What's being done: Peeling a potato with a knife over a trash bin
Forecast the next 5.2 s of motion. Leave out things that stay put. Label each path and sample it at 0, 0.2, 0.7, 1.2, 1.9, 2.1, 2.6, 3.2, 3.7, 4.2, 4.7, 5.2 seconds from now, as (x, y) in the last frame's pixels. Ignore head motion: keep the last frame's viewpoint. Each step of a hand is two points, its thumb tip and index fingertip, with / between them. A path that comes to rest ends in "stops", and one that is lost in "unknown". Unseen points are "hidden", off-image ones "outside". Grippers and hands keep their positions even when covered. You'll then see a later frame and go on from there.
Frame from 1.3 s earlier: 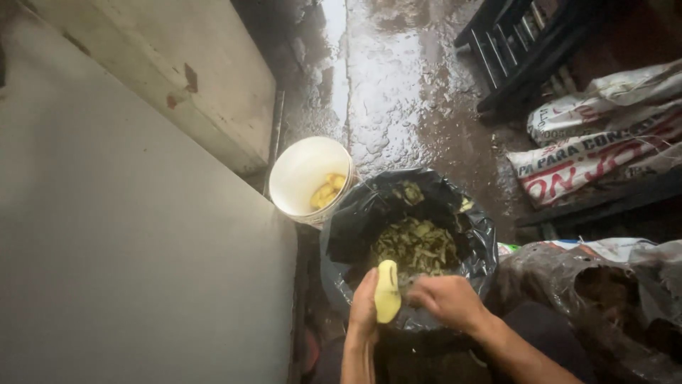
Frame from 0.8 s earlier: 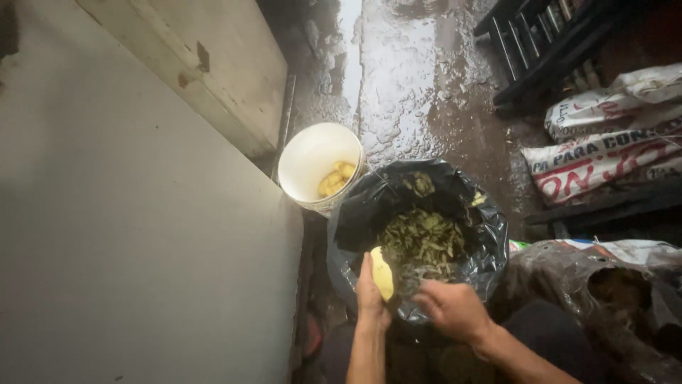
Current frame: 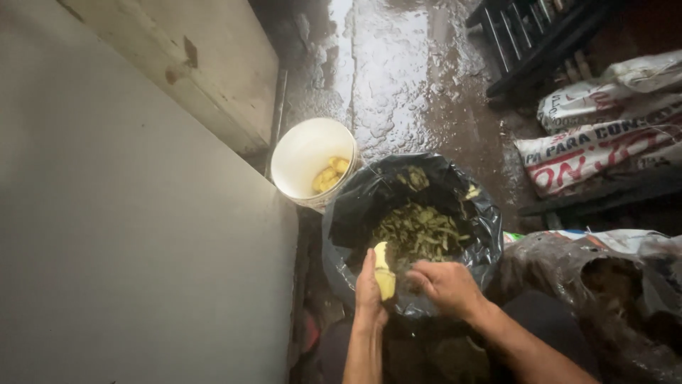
peeled yellow potato: (385, 271) (395, 276) (386, 270) (384, 269) (389, 272) (388, 266) (391, 253) (389, 259) (404, 272) (399, 269) (400, 265) (388, 256)
small knife: (403, 273) (415, 254) (407, 268) (402, 275) (423, 240) (409, 263) (426, 238) (418, 263) (415, 244) (411, 247) (425, 248) (426, 244)
left hand: (369, 254)/(387, 251) (384, 255)/(403, 254) (372, 252)/(390, 254) (369, 250)/(389, 248) (377, 251)/(401, 261) (373, 250)/(390, 255) (399, 262)/(380, 245) (405, 275)/(390, 245) (406, 296)/(412, 262) (406, 296)/(410, 263) (403, 283)/(396, 255) (405, 268)/(387, 244)
right hand: (412, 276)/(419, 281) (420, 256)/(438, 268) (416, 267)/(425, 280) (408, 280)/(412, 291) (430, 247)/(436, 254) (420, 269)/(424, 274) (440, 245)/(443, 253) (430, 262)/(436, 274) (435, 254)/(441, 254) (431, 257)/(434, 260) (434, 252)/(441, 251) (435, 246)/(439, 253)

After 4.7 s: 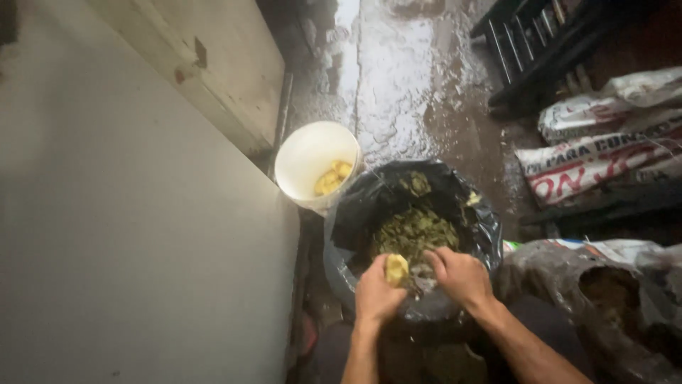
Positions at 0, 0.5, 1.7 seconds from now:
peeled yellow potato: (396, 270) (385, 261) (389, 259)
left hand: (399, 289)/(393, 260) (402, 274)/(384, 249) (390, 267)/(377, 244)

